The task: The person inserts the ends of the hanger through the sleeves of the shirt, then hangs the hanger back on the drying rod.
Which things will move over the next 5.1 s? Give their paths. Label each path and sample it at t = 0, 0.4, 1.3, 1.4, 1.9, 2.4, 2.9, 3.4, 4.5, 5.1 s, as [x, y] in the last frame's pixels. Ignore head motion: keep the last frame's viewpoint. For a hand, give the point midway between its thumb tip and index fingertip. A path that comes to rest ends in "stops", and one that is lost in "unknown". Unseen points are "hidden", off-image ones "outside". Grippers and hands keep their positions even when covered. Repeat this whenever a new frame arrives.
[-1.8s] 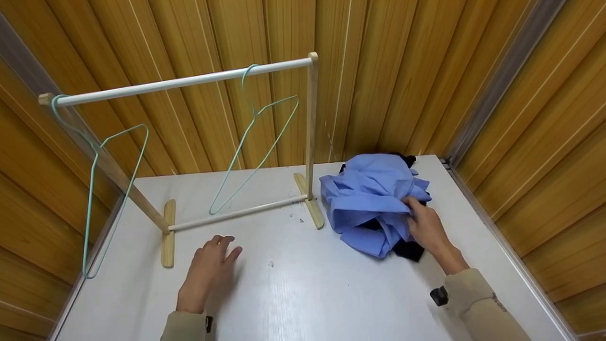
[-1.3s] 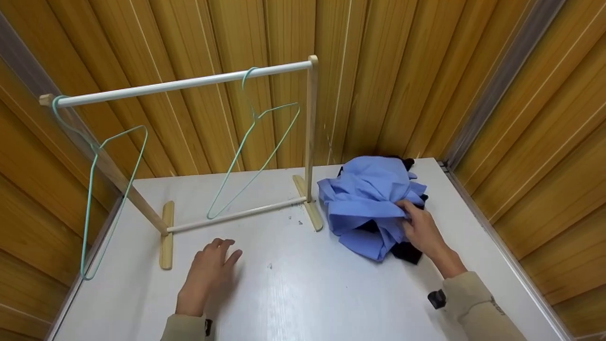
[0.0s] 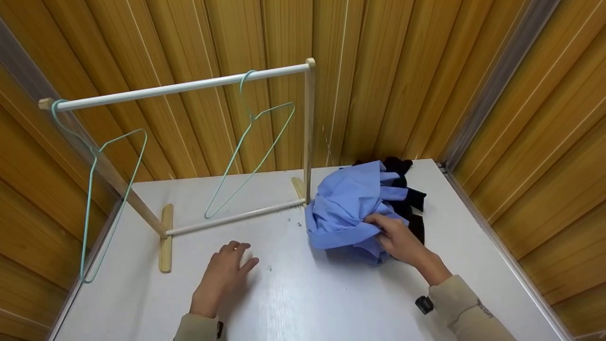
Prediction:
light blue shirt: [353, 211] [344, 217] [327, 228] [326, 228] [322, 230] [323, 231] [321, 231] [318, 234] [306, 247] [302, 251]
left hand: [259, 255] [273, 259] [292, 262] [290, 261] [289, 256] [291, 256] [283, 250] [275, 242] [262, 233] [259, 236]
right hand: [374, 232] [361, 240] [345, 247] [345, 247] [345, 246] [348, 244] [351, 238] [352, 233] [350, 238] [348, 253]

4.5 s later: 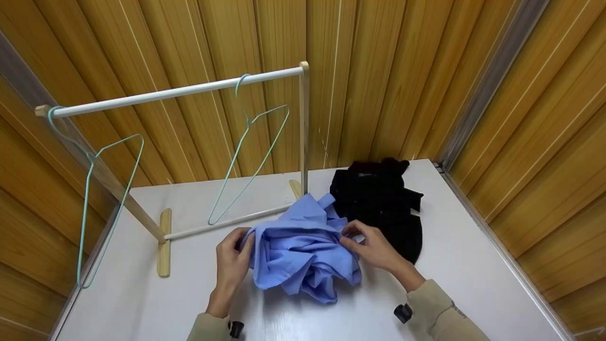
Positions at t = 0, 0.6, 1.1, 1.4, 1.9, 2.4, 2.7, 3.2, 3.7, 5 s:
right hand: [347, 239] [346, 254] [343, 260] [340, 259] [345, 249] [352, 229] [356, 219] [364, 210] stops

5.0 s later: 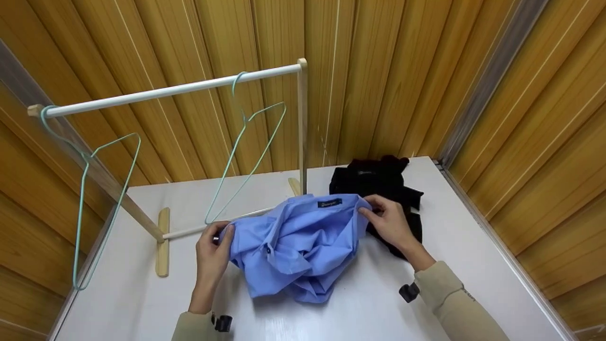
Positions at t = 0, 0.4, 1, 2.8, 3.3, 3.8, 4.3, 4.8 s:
left hand: [237, 229] [237, 234] [271, 248] [255, 243] [250, 234] [250, 236] [245, 239] [222, 239]
right hand: [364, 209] [358, 215] [352, 218] [356, 229] [360, 223] stops

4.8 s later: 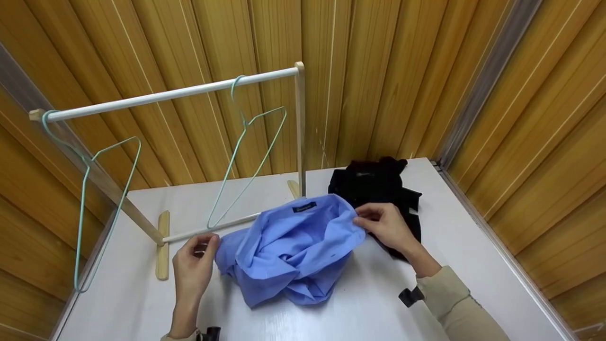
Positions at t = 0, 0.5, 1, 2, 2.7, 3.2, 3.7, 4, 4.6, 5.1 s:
mint green wire hanger: [102, 195] [102, 195] [102, 195] [103, 195] [102, 194] [106, 193] [112, 188] [118, 186] [121, 186] [124, 186]
left hand: [221, 241] [187, 239] [163, 236] [121, 233] [89, 235] [86, 238] [100, 232] [110, 229] [118, 226] [123, 227]

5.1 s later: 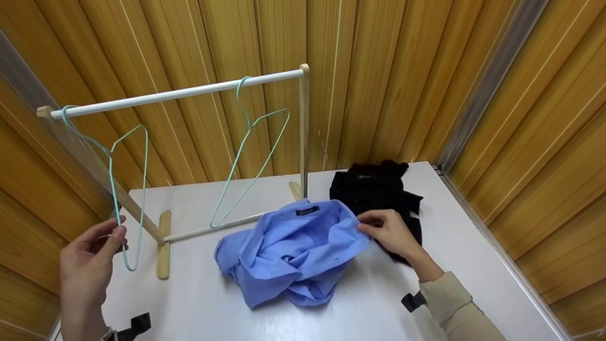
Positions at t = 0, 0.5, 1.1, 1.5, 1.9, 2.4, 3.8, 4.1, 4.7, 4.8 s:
mint green wire hanger: [128, 185] [138, 181] [144, 180] [150, 177] [151, 175] [154, 172] [168, 183] [171, 189] [177, 203] [179, 203]
left hand: [126, 226] [132, 225] [133, 223] [135, 223] [137, 222] [137, 222] [141, 237] [140, 242] [140, 251] [140, 253]

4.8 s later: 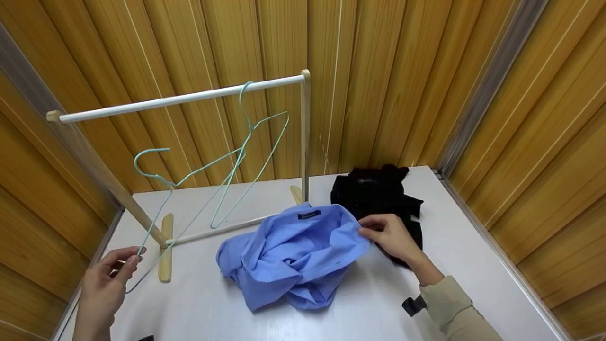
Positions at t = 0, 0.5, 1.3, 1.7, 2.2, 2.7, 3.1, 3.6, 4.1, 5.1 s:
mint green wire hanger: [182, 207] [184, 217] [188, 229] [190, 232] [191, 240] [192, 247] [195, 251] [197, 253] [203, 252] [217, 251]
left hand: [144, 255] [144, 262] [141, 271] [141, 275] [139, 282] [139, 287] [141, 289] [142, 290] [149, 289] [159, 287]

